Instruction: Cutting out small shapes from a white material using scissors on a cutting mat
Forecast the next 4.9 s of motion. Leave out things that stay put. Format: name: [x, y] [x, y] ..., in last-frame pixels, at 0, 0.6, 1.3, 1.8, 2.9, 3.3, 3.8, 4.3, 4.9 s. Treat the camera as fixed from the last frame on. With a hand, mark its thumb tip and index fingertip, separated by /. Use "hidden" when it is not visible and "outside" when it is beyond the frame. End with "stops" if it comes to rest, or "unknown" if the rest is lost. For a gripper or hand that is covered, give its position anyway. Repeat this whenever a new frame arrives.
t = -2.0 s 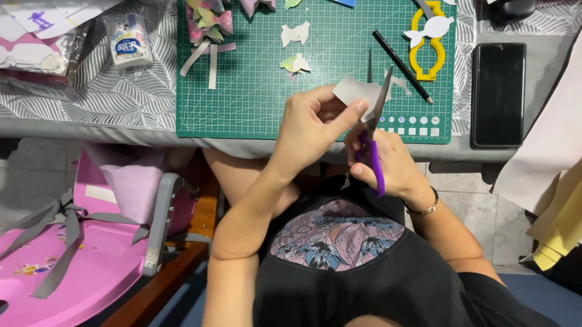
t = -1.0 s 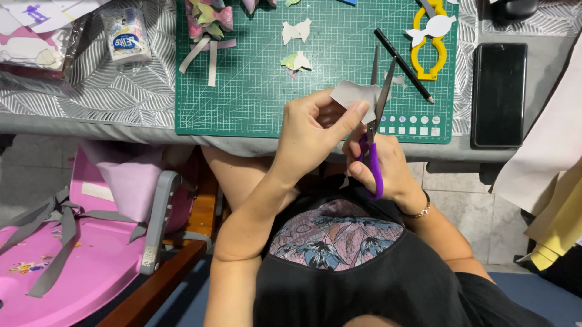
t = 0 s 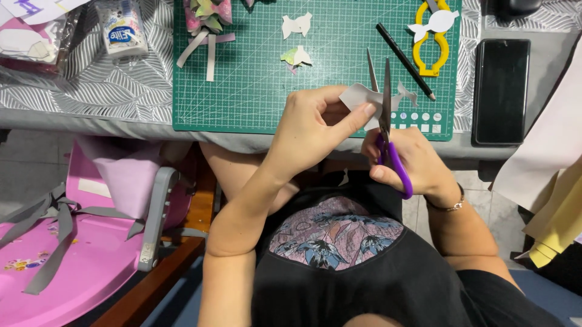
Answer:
purple-handled scissors: [385, 134] [381, 131] [371, 74] [408, 96] [355, 131] [360, 131] [364, 132] [369, 131] [374, 132]
piece of white material: [364, 101] [367, 98] [297, 84] [321, 92] [357, 90] [361, 91] [361, 100] [365, 101] [367, 104]
small jagged scrap of material: [406, 94] [406, 94] [352, 130] [326, 148] hidden hidden [329, 145] stops
left hand: [371, 108]/[373, 107] [372, 106]/[374, 104] [306, 95]/[303, 99] [322, 104]/[320, 99] [344, 99]/[346, 94] [350, 99]/[351, 96] [350, 106]/[352, 104] [353, 110]/[354, 108] [353, 109]/[357, 106]
right hand: [365, 173]/[373, 159] [351, 162]/[364, 160] [355, 92]/[363, 74] [362, 119]/[383, 121] [329, 176]/[338, 147] [333, 173]/[340, 145] [339, 178]/[348, 159] [348, 175]/[358, 158] [356, 174]/[365, 157]

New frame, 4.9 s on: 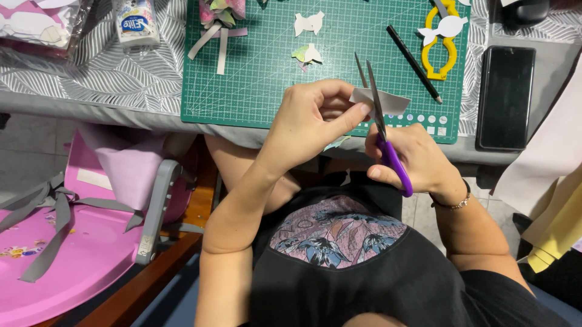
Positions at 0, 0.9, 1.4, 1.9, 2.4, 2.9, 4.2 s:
purple-handled scissors: [382, 132] [379, 127] [382, 131] [386, 133] [393, 135] [438, 89] [392, 130]
piece of white material: [379, 101] [389, 95] [389, 98] [392, 99] [393, 106] [371, 109] [388, 83]
left hand: [365, 106]/[368, 104] [374, 108]/[375, 110] [371, 109]/[372, 110] [381, 97]/[382, 101] [379, 101]/[381, 105] [378, 110]/[380, 103] [385, 91]/[383, 92]
right hand: [363, 172]/[371, 156] [357, 171]/[359, 156] [361, 167]/[367, 156] [361, 167]/[371, 158] [372, 169]/[387, 166] [382, 109]/[402, 106] [374, 174]/[377, 152]

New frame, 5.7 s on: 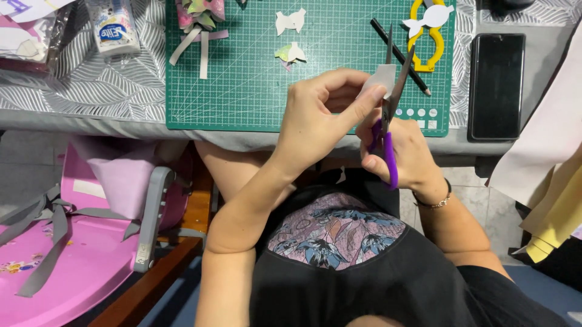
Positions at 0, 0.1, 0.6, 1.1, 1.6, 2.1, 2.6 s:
purple-handled scissors: [387, 120] [385, 120] [387, 122] [389, 121] [392, 122] [398, 124] [387, 121]
piece of white material: [380, 82] [379, 80] [379, 83] [385, 94] [379, 97] [377, 101] [381, 104]
left hand: [382, 94]/[381, 90] [382, 94]/[381, 90] [379, 96]/[379, 91] [384, 97]/[384, 102] [379, 98]/[380, 103] [378, 104]/[378, 107] [379, 97]/[379, 101]
right hand: [364, 159]/[366, 151] [364, 160]/[367, 151] [364, 161]/[373, 153] [370, 166]/[371, 155] [375, 169]/[384, 152] [384, 170]/[399, 156] [365, 165]/[373, 150]

